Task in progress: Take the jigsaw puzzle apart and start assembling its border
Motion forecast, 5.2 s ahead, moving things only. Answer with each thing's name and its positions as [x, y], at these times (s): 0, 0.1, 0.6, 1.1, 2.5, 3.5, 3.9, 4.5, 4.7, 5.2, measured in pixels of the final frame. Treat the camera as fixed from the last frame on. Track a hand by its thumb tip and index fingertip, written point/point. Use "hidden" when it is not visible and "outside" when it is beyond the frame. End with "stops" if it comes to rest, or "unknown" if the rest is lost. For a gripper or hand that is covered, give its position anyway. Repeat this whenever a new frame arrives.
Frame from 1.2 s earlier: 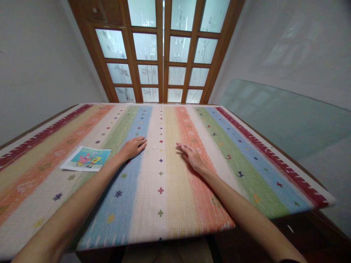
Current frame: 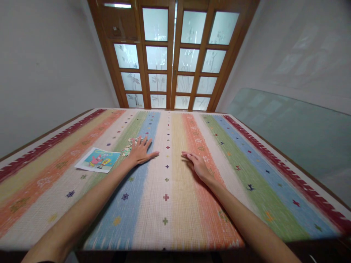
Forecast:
pile of jigsaw puzzle pieces: [130, 147] [130, 147] [138, 144] [139, 143] [139, 143] [138, 146] [136, 145] [133, 145] stops
left hand: [156, 152]/[150, 140] [156, 152]/[151, 140] [141, 150]/[139, 135] [145, 142]/[143, 134] [144, 144]/[141, 142] [140, 132]/[140, 136] [150, 130]/[149, 136] [165, 171]/[169, 159] [166, 175]/[169, 162] [164, 179]/[169, 166]
right hand: [187, 155]/[182, 156] [186, 155]/[183, 157] [186, 155]/[182, 157] [185, 155]/[182, 157] [185, 156]/[181, 158] [187, 156]/[183, 157] [196, 159]/[191, 157] [190, 172]/[185, 166] [186, 175]/[182, 165] [186, 178]/[180, 166]

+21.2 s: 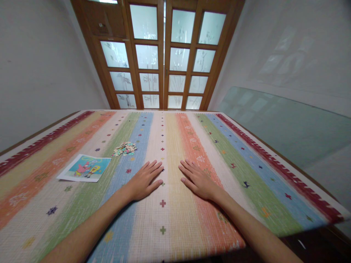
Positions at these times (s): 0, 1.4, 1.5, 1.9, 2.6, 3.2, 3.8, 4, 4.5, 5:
pile of jigsaw puzzle pieces: [125, 149] [125, 149] [125, 149] [125, 149] [125, 149] [125, 149] [127, 147] [128, 147] [130, 147] [146, 155]
left hand: [162, 182]/[165, 169] [162, 182]/[164, 169] [162, 182]/[164, 169] [162, 175]/[164, 168] [153, 163]/[156, 162] [148, 158]/[146, 165] [136, 146]/[124, 139] [137, 146]/[126, 141] [138, 145]/[131, 141] [154, 158]/[151, 150]

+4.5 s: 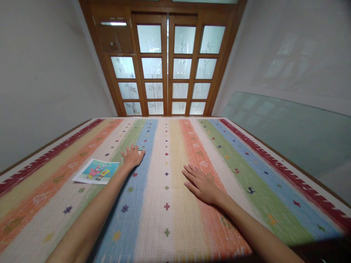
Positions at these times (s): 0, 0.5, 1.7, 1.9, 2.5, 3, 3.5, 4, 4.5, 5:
pile of jigsaw puzzle pieces: [137, 152] [151, 160] [166, 174] [166, 174] [166, 174] [166, 174] [166, 173] [171, 175] stops
single green puzzle piece: hidden [128, 158] [133, 160] [133, 161] [152, 164] hidden hidden hidden hidden hidden
left hand: [143, 151]/[137, 147] [159, 163]/[156, 155] [129, 162]/[133, 162] [133, 160]/[135, 161] [152, 165]/[152, 166] [157, 164]/[159, 164] [166, 177]/[159, 160] [176, 185]/[174, 168] [166, 179]/[161, 160] [166, 188]/[164, 166]

